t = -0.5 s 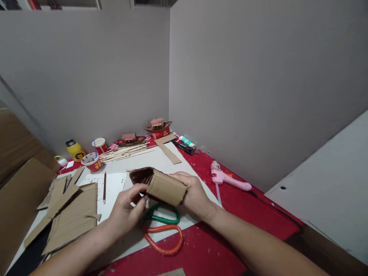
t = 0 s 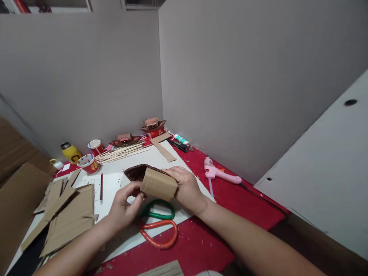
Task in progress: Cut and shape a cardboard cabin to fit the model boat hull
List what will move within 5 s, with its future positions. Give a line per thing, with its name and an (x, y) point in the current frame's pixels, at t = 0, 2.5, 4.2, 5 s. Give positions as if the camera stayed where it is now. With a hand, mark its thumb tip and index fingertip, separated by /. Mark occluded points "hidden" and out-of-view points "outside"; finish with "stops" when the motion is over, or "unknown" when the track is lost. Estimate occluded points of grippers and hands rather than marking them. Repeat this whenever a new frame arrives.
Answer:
printed cardboard cabin piece: (159, 184) (153, 166) (89, 169) (108, 173)
green and orange scissors: (149, 219) (149, 219) (152, 189) (156, 185)
right hand: (165, 184)/(158, 174) (154, 185)/(161, 198) (163, 216)/(154, 200) (163, 208)/(160, 198)

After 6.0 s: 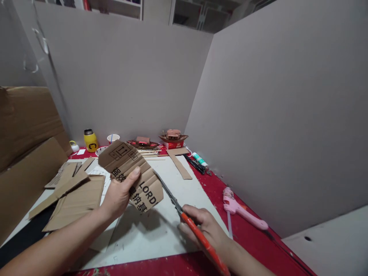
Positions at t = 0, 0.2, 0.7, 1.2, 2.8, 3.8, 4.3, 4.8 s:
printed cardboard cabin piece: (131, 174) (132, 176) (138, 181) (126, 164) (131, 172) (138, 177) (140, 174) (120, 165)
green and orange scissors: (182, 214) (181, 213) (183, 212) (181, 205) (179, 212) (180, 210) (181, 211) (179, 207)
left hand: (139, 168)/(137, 160) (141, 172)/(138, 163) (144, 176)/(143, 167) (136, 166)/(140, 174) (151, 178)/(145, 193) (157, 187)/(150, 196) (157, 188)/(155, 185) (144, 173)/(145, 182)
right hand: (176, 224)/(192, 230) (175, 224)/(188, 228) (176, 220)/(192, 227) (180, 218)/(178, 220) (174, 219)/(186, 229) (174, 216)/(183, 224) (171, 222)/(189, 227) (176, 220)/(178, 222)

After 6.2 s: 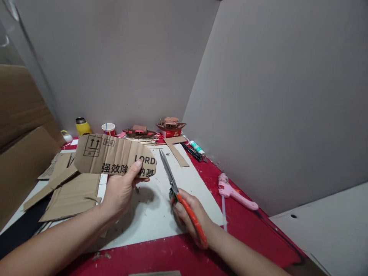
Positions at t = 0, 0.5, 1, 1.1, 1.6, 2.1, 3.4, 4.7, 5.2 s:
printed cardboard cabin piece: (115, 156) (118, 176) (121, 199) (121, 204) (123, 236) (140, 214) (133, 204) (148, 169) (171, 162)
green and orange scissors: (177, 194) (173, 196) (191, 192) (188, 196) (186, 185) (185, 185) (178, 197) (180, 186) (172, 179)
right hand: (172, 202)/(178, 209) (167, 207)/(173, 209) (183, 205)/(195, 204) (184, 209)/(197, 206) (181, 197)/(194, 199) (180, 198)/(189, 200) (172, 211)/(185, 211) (169, 166)/(166, 172) (178, 168)/(173, 165)

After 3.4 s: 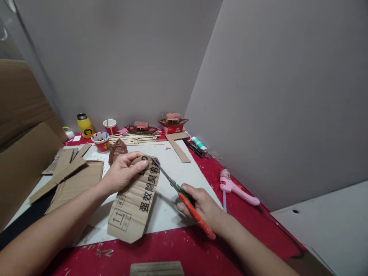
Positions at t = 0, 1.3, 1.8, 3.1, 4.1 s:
printed cardboard cabin piece: (135, 198) (150, 164) (173, 158) (152, 177) (155, 187)
brown model boat hull: (118, 150) (118, 150) (119, 155) (139, 204) (153, 221)
green and orange scissors: (180, 192) (181, 181) (174, 174) stops
left hand: (150, 165)/(151, 165) (148, 183)/(161, 182) (117, 148)/(115, 142) (137, 185)/(141, 157) (145, 194)/(151, 189)
right hand: (174, 205)/(187, 205) (171, 162)/(167, 167) (180, 164)/(174, 161) (160, 192)/(157, 186) (165, 208)/(155, 172)

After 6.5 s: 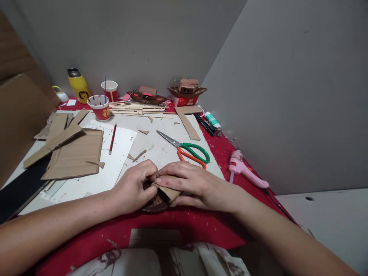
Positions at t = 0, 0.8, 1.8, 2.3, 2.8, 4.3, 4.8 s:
printed cardboard cabin piece: (167, 191) (173, 191) (173, 179) (170, 176) (171, 180) (173, 182) (174, 182)
brown model boat hull: (155, 202) (164, 171) (162, 196) (159, 194) (159, 195) (160, 199) (169, 198)
left hand: (152, 184)/(153, 186) (159, 189)/(160, 186) (155, 179)/(169, 171) (151, 177)/(169, 168) (152, 179)/(171, 168) (157, 178)/(176, 172) (171, 189)/(169, 159)
right hand: (172, 206)/(155, 184) (180, 200)/(162, 185) (191, 187)/(190, 182) (186, 184)/(193, 187) (188, 187)/(190, 192) (187, 191)/(193, 186) (186, 188)/(194, 186)

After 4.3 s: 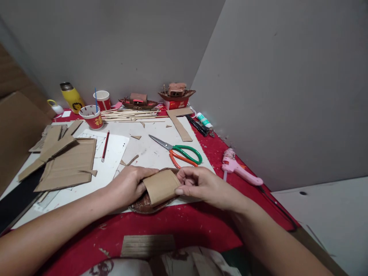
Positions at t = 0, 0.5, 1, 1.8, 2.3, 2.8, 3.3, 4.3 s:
printed cardboard cabin piece: (162, 186) (162, 185) (162, 186) (170, 181) (172, 177) (187, 169) (158, 182) (129, 196)
brown model boat hull: (148, 204) (154, 202) (154, 202) (155, 192) (154, 181) (160, 182) (142, 191) (142, 191)
green and orange scissors: (173, 150) (173, 150) (173, 150) (173, 150) (173, 150) (173, 150) (173, 150) (184, 140)
left hand: (147, 182)/(165, 176) (157, 193)/(158, 163) (160, 192)/(163, 176) (152, 177)/(151, 160) (150, 184)/(152, 164) (146, 182)/(148, 167) (138, 171)/(150, 169) (120, 157)/(126, 149)
right hand: (173, 194)/(182, 188) (173, 191)/(183, 189) (173, 188)/(182, 183) (169, 197)/(166, 171) (170, 189)/(167, 162) (193, 187)/(181, 148) (184, 196)/(157, 165) (190, 150)/(192, 150)

